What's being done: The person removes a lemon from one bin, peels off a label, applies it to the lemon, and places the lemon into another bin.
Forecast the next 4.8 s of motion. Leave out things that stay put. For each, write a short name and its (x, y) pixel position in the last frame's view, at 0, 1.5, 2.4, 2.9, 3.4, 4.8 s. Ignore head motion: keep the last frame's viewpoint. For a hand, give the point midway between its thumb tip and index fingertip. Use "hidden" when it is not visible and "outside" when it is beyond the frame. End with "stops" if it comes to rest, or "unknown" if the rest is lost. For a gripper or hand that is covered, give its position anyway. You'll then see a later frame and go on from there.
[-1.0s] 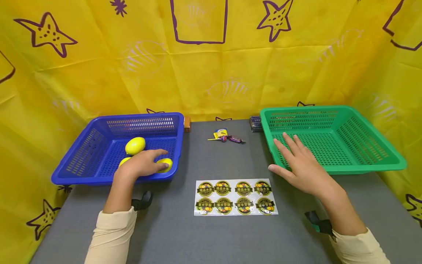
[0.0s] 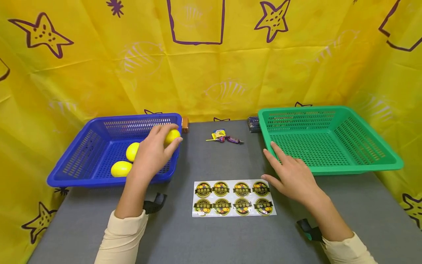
yellow lemon: (172, 137) (235, 165) (235, 165) (237, 165) (235, 165) (235, 168)
round black and gold sticker: (203, 190) (203, 190) (203, 190) (211, 178) (234, 161) (235, 163)
left hand: (177, 134) (208, 177) (200, 188) (207, 176) (228, 155) (231, 164)
right hand: (263, 165) (249, 178) (250, 200) (236, 165) (232, 165) (231, 159)

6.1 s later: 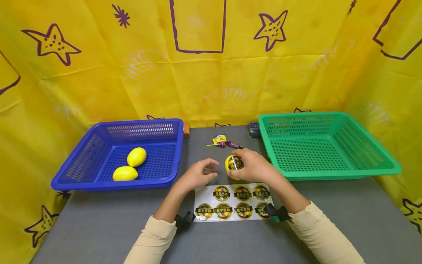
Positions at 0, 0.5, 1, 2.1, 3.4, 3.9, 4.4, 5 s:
yellow lemon: (233, 166) (284, 124) (275, 140) stops
yellow lemon: (125, 174) (125, 174) (125, 174) (125, 174) (143, 147) (218, 160) (229, 167) (231, 166)
round black and gold sticker: (235, 164) (283, 119) (271, 134) (275, 136) stops
left hand: (216, 171) (213, 176) (212, 178) (140, 152) (148, 146) (222, 166) (233, 175) (237, 169)
right hand: (229, 163) (277, 122) (270, 138) (264, 156) (267, 164) (266, 165) (266, 165) (247, 189)

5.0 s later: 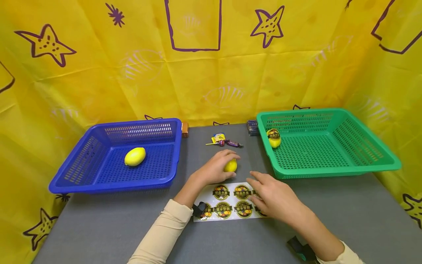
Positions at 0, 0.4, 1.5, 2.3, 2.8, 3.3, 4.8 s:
yellow lemon: (230, 165) (231, 165) (230, 165) (230, 165) (231, 167) (231, 167) (246, 137)
round black and gold sticker: (221, 192) (221, 192) (222, 192) (230, 159) (232, 161) (231, 160) (250, 133)
left hand: (236, 167) (237, 167) (218, 191) (226, 156) (228, 157) (226, 158) (218, 170)
right hand: (246, 188) (244, 203) (244, 203) (243, 204) (236, 171) (229, 156) (241, 136)

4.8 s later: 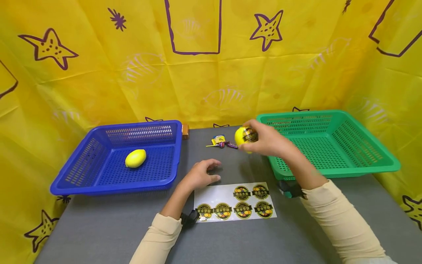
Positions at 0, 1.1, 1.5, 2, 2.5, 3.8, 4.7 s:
yellow lemon: (245, 139) (288, 138) stops
yellow lemon: (136, 158) (136, 158) (136, 158) (136, 157) hidden (229, 171) (233, 167)
round black and gold sticker: (250, 135) (287, 133) stops
left hand: (218, 172) (216, 173) (174, 143) (139, 154) unknown
right hand: (241, 138) (288, 135) (290, 142) (274, 166) (274, 167) (274, 166) (249, 193)

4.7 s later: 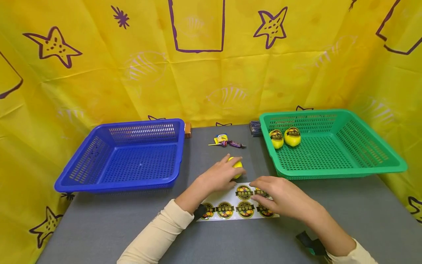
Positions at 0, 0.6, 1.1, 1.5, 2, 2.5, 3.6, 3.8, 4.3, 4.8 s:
yellow lemon: (235, 166) (237, 167) (237, 167) (237, 167) (237, 167) (238, 170) (237, 169) (237, 169) (237, 169) (265, 136)
round black and gold sticker: (244, 192) (244, 192) (242, 196) (238, 184) (238, 162) (239, 164) (236, 164) (236, 165) (239, 167) (269, 136)
left hand: (239, 180) (240, 186) (238, 200) (236, 188) (235, 161) (234, 161) (231, 164) (231, 164) (230, 161) (222, 163)
right hand: (251, 192) (254, 201) (252, 203) (252, 204) (252, 203) (249, 199) (234, 160) (236, 160) (232, 165) (252, 139)

